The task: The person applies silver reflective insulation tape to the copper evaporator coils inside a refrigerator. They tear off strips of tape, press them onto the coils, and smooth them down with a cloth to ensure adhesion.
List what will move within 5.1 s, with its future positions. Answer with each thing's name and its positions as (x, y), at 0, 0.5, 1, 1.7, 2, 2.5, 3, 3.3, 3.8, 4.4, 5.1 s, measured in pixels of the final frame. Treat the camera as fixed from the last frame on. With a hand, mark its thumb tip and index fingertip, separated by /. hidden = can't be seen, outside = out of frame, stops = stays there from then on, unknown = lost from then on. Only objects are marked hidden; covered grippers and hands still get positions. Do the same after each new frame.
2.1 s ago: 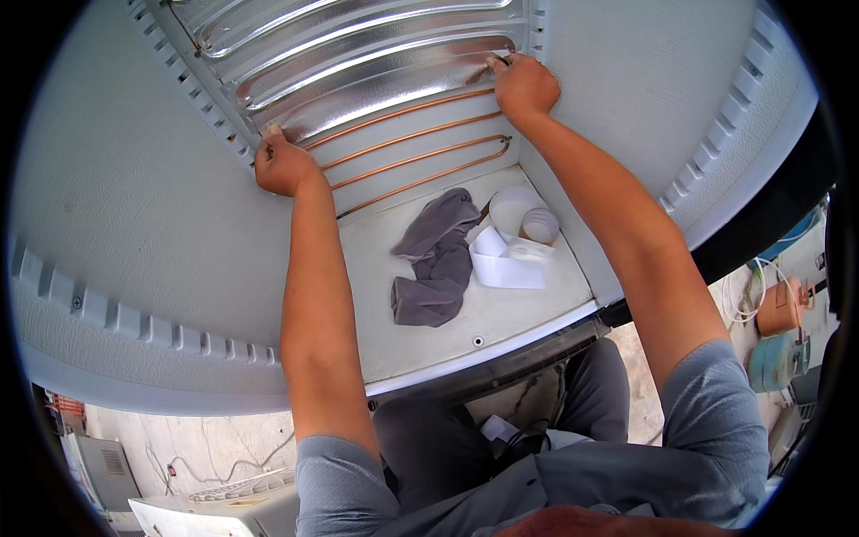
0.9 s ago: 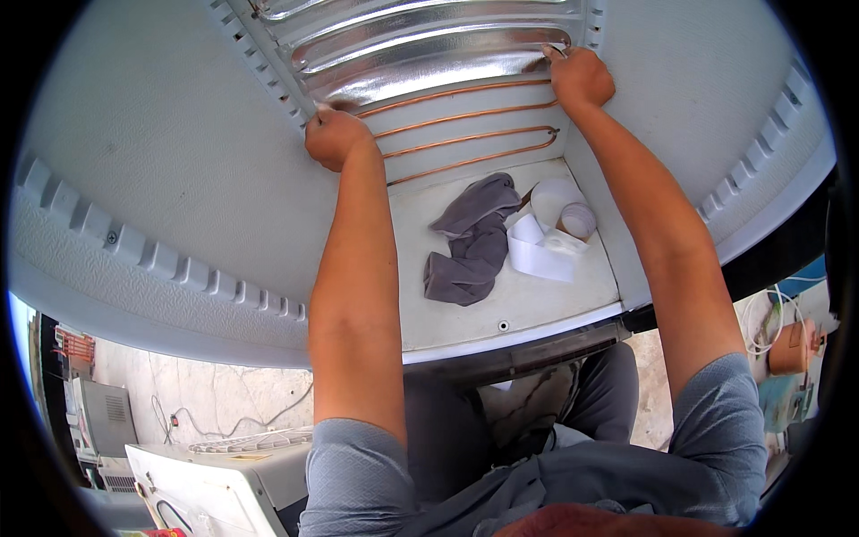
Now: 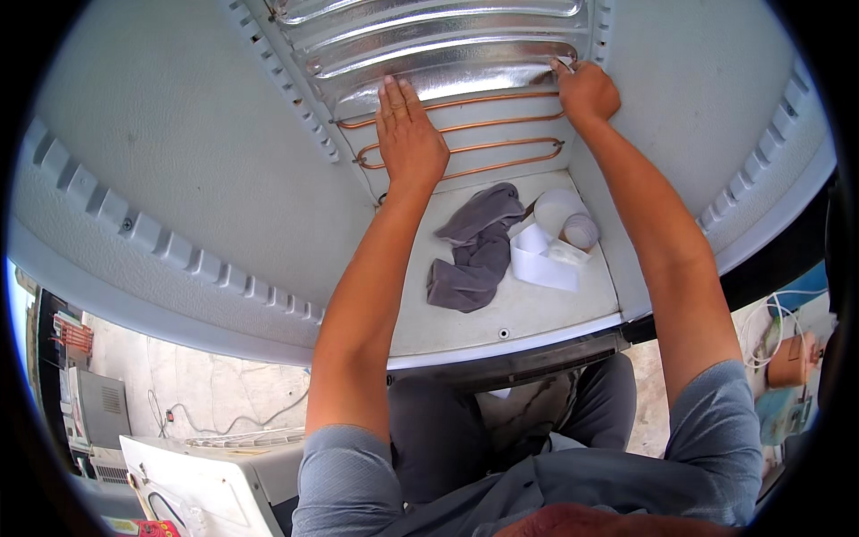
silver foil tape strip: (447, 79) (450, 81) (458, 73) (460, 82) (457, 79) (441, 84) (461, 74) (453, 75) (462, 67) (456, 73) (450, 74)
left hand: (419, 125)/(390, 86) (386, 120)/(350, 91) (457, 108)/(481, 75) (551, 97)/(577, 74) (555, 97)/(577, 73) (549, 108)/(565, 74) (419, 91)/(422, 80) (356, 96)/(356, 87) (394, 95)/(399, 80) (386, 96)/(390, 82) (364, 95)/(370, 84)
right hand: (554, 64)/(573, 72) (555, 68)/(572, 74) (589, 92)/(585, 106) (566, 258)/(569, 257) (568, 258)/(570, 259) (568, 256)/(570, 255) (568, 255)/(568, 253) (567, 252)/(568, 253) (436, 95)/(429, 77) (484, 84)/(480, 70) (518, 77)/(505, 54)

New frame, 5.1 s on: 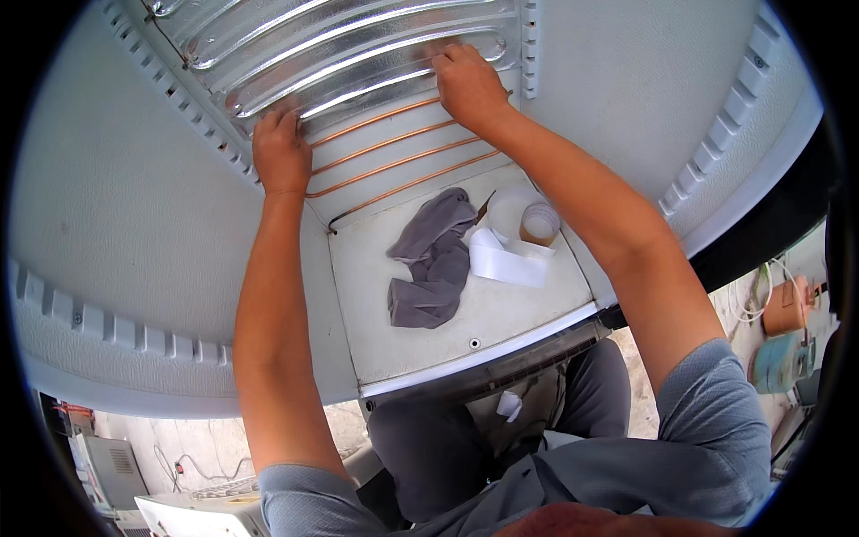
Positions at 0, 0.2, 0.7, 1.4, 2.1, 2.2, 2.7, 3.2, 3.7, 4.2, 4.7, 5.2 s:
left hand: (293, 123)/(297, 111) (327, 112)/(337, 96) (305, 120)/(305, 110) (365, 96)/(366, 92) (303, 126)/(304, 110) (295, 130)/(296, 112) (275, 132)/(279, 124) (360, 142)/(382, 103) (325, 165)/(330, 124) (325, 164)/(295, 137) (313, 166)/(282, 141) (393, 205)/(380, 184)
right hand: (449, 75)/(431, 53) (356, 105)/(349, 99) (424, 83)/(410, 68) (397, 93)/(391, 88) (475, 72)/(470, 68) (481, 69)/(476, 66) (505, 68)/(490, 57) (418, 121)/(390, 103) (498, 103)/(491, 74) (488, 101)/(501, 75) (565, 261)/(563, 249) (442, 296)/(451, 236)

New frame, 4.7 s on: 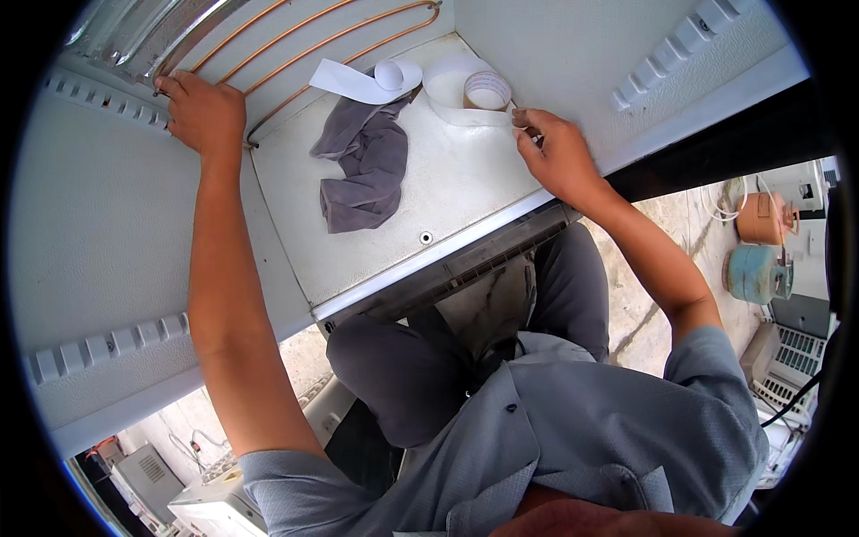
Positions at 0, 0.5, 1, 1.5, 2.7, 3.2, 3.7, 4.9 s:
grey cloth: (366, 161) (364, 159) (308, 49) (354, 13) (405, 22) (362, 45) (270, 110) (330, 70)
left hand: (212, 85)/(173, 71) (295, 96)/(280, 78) (294, 182)/(291, 157) (350, 156)/(360, 137) (392, 192)/(402, 176) (391, 204)/(400, 184) (390, 194)/(400, 177) (504, 217)/(492, 193)
right hand: (520, 135)/(517, 121) (380, 191)/(380, 121) outside outside outside outside (170, 93)/(159, 95) (323, 4)/outside

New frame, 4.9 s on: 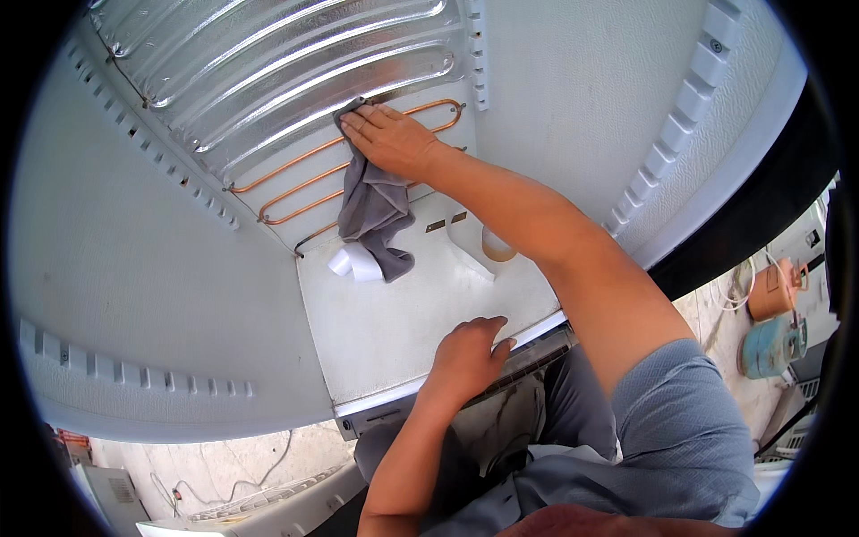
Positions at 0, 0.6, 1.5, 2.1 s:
grey cloth: (373, 199) (448, 182) (428, 223) (428, 223)
left hand: (509, 343)/(501, 323) (510, 368)/(498, 343) (546, 368)/(532, 353) (489, 529)/(491, 517)
right hand: (371, 144)/(345, 123) (448, 77)/(442, 65) (295, 202)/(280, 192) (544, 447)/(546, 431)

